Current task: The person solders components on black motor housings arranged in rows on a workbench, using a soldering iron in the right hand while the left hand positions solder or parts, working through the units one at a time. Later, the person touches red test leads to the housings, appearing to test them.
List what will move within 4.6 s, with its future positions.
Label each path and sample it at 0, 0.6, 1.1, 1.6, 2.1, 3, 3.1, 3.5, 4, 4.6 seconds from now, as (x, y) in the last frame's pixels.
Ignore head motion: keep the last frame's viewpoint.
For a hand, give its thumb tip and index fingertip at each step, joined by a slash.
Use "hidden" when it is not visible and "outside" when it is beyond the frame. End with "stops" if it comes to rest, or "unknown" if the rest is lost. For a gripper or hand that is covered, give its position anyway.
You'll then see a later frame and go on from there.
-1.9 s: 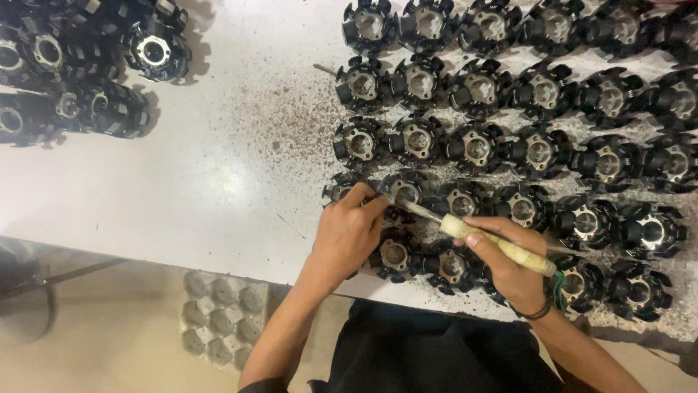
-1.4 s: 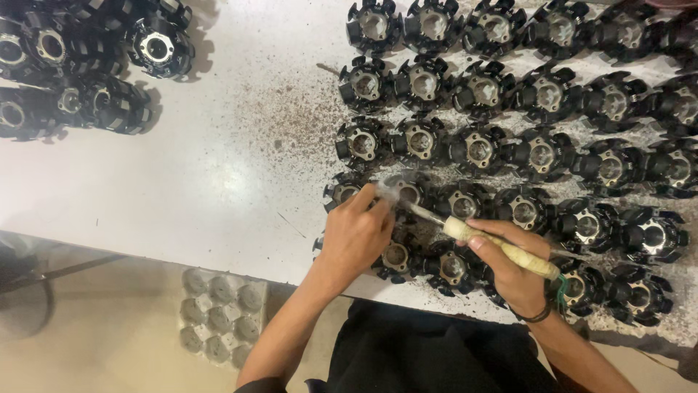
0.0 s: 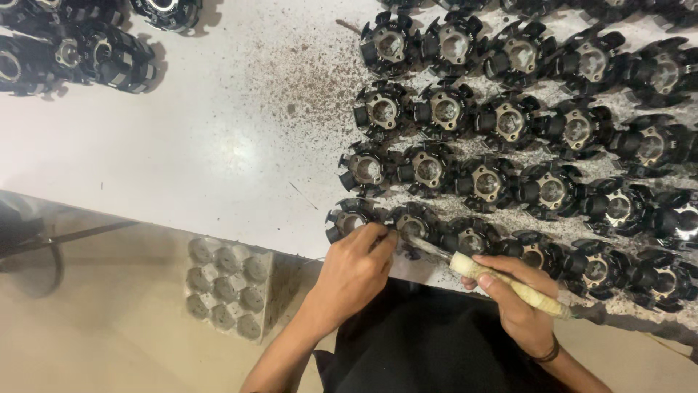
soldering iron with cream handle: (482, 274) (481, 279) (495, 279) (530, 311) (525, 311) (535, 306) (528, 305) (558, 248) (541, 230) (550, 229)
thin solder wire: (394, 230) (394, 233) (394, 230) (450, 243) (448, 243) (450, 241) (450, 241) (471, 207) (462, 182) (461, 182)
left hand: (385, 255)/(392, 235) (382, 252)/(392, 234) (387, 245)/(393, 231) (436, 260)/(450, 245) (429, 264)/(445, 247) (427, 262)/(444, 241) (431, 260)/(445, 241) (441, 218)/(469, 202) (451, 192)/(459, 181) (445, 194)/(457, 183)
right hand: (484, 277)/(475, 260) (483, 283)/(476, 265) (501, 282)/(494, 262) (537, 315)/(531, 295) (530, 312)/(524, 291) (535, 308)/(530, 288) (536, 308)/(529, 287) (565, 249)/(564, 232) (544, 229)/(538, 213) (548, 231)/(544, 214)

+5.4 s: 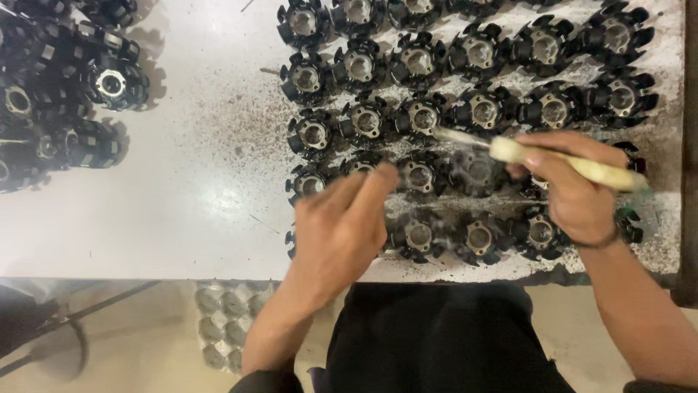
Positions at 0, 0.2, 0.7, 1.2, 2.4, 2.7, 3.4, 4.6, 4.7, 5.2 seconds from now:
soldering iron with cream handle: (529, 157) (501, 137) (492, 138) (493, 137) (486, 77) (487, 81) (483, 77) (487, 76) (512, 59) (482, 17)
thin solder wire: (394, 168) (412, 91) (404, 115) (402, 117) (394, 66) (396, 66) (400, 68) (403, 60) (397, 58) outside
left hand: (371, 194)/(388, 177) (388, 120)/(408, 90) (395, 125)/(404, 120) (396, 130)/(400, 126) (393, 76)/(391, 53) (390, 82)/(393, 66) (389, 82)/(394, 78) (393, 76)/(395, 69) (393, 74)/(392, 70) (399, 10)/outside
right hand: (529, 153)/(520, 143) (500, 133)/(493, 121) (494, 137)/(484, 127) (497, 137)/(489, 124) (485, 73)/(477, 62) (488, 79)/(480, 69) (483, 75)/(473, 65) (487, 78)/(478, 63) (516, 59)/(505, 42) (483, 17)/(478, 6)

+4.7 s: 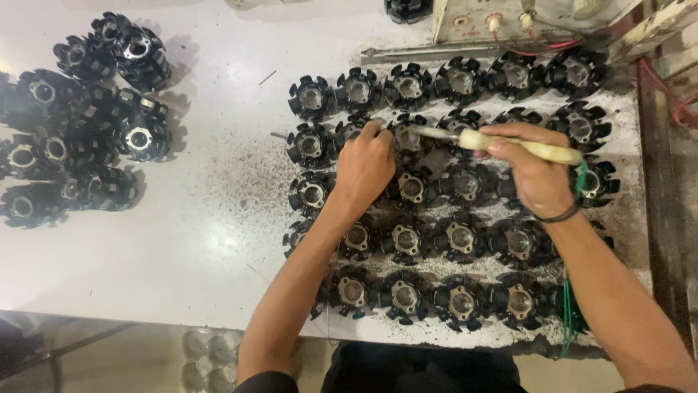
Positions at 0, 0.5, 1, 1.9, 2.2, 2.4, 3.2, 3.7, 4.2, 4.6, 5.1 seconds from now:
soldering iron with cream handle: (491, 143) (467, 104) (466, 106) (470, 102) (469, 104) (512, 79) (516, 107) stops
thin solder wire: (393, 132) (393, 84) (395, 90) (393, 87) (396, 85) (394, 81) (440, 84) (443, 82) (442, 77) stops
left hand: (389, 145)/(388, 141) (397, 92)/(392, 81) (388, 98)/(395, 93) (387, 99)/(396, 94) (390, 96)/(393, 91) (393, 88)/(395, 83) (430, 91)/(438, 84) (432, 85)/(441, 81) (432, 83)/(441, 79) (433, 87)/(440, 85) (437, 82)/(440, 82)
right hand: (494, 143)/(484, 129) (467, 104)/(464, 94) (467, 104)/(462, 97) (472, 100)/(466, 92) (469, 102)/(462, 94) (515, 78)/(507, 71) (520, 103)/(514, 96) stops

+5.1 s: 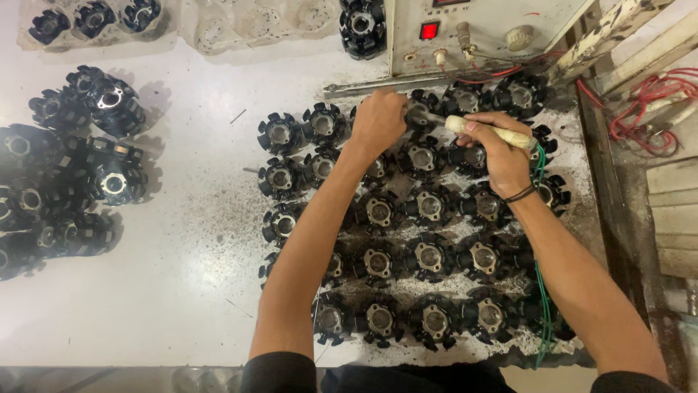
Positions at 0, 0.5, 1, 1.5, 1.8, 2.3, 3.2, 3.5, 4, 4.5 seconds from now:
soldering iron with cream handle: (471, 129) (478, 182) (478, 175) (478, 176) (479, 176) (505, 165) (476, 179) stops
thin solder wire: (407, 103) (404, 152) (406, 156) (405, 157) (406, 157) (400, 147) (402, 153) stops
left hand: (400, 109)/(403, 108) (400, 163)/(403, 153) (399, 164)/(406, 158) (397, 164)/(405, 159) (400, 165)/(406, 160) (395, 159)/(396, 153) (395, 159)/(400, 155) stops
right hand: (472, 124)/(468, 117) (479, 181)/(473, 170) (478, 174)/(473, 165) (480, 175)/(474, 164) (480, 175)/(474, 164) (508, 166)/(503, 156) (476, 178)/(471, 167) stops

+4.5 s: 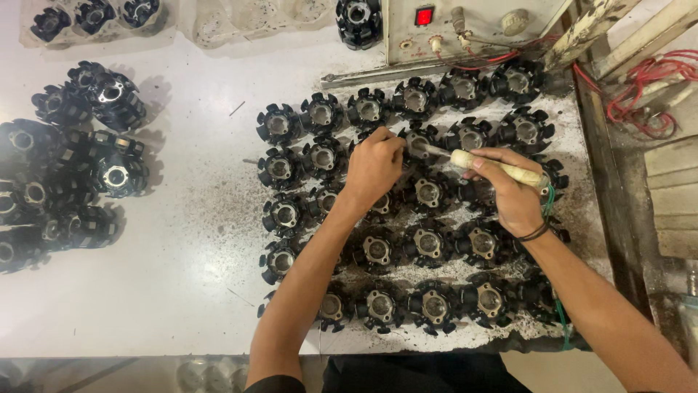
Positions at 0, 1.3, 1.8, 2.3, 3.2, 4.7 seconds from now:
soldering iron with cream handle: (478, 164) (476, 168) (476, 167) (493, 224) stops
thin solder wire: (405, 143) (406, 143) (406, 140) (413, 192) (415, 190) (416, 186)
left hand: (397, 149)/(404, 144) (400, 150)/(402, 149) (402, 145)/(402, 143) (404, 202)/(409, 194) (410, 197)/(412, 193) (408, 197)/(411, 190)
right hand: (479, 162)/(474, 153) (477, 168)/(472, 157) (477, 165)/(471, 155) (493, 224)/(488, 212) (495, 219)/(488, 208) (499, 219)/(493, 208)

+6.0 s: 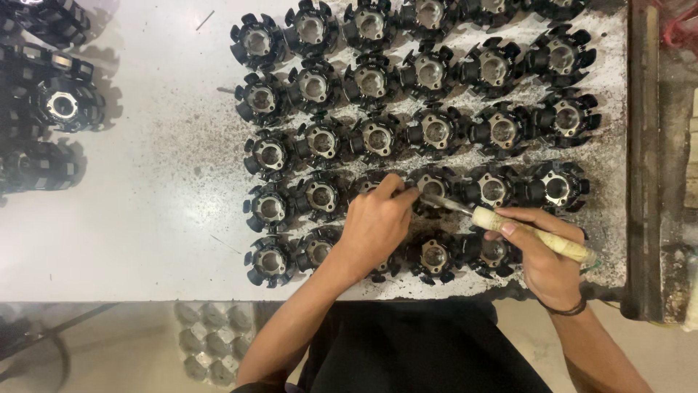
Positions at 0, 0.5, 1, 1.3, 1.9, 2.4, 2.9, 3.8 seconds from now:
soldering iron with cream handle: (503, 226) (507, 227) (503, 230) (517, 301) (499, 312) (497, 313) (496, 313) (546, 317)
thin solder wire: (419, 192) (417, 194) (417, 188) (419, 256) (418, 257) (419, 255) (418, 256) (409, 256)
left hand: (406, 206)/(414, 194) (406, 208)/(415, 195) (408, 199)/(412, 191) (398, 270)/(416, 253) (406, 273)/(413, 257) (403, 271)/(415, 259) (405, 273)/(413, 259) (397, 270)/(409, 257)
right hand: (507, 226)/(499, 211) (514, 227)/(506, 213) (509, 234)/(504, 218) (527, 302)/(523, 280) (508, 318)/(499, 297) (504, 317)/(496, 299) (502, 313)/(497, 299) (567, 333)/(560, 316)

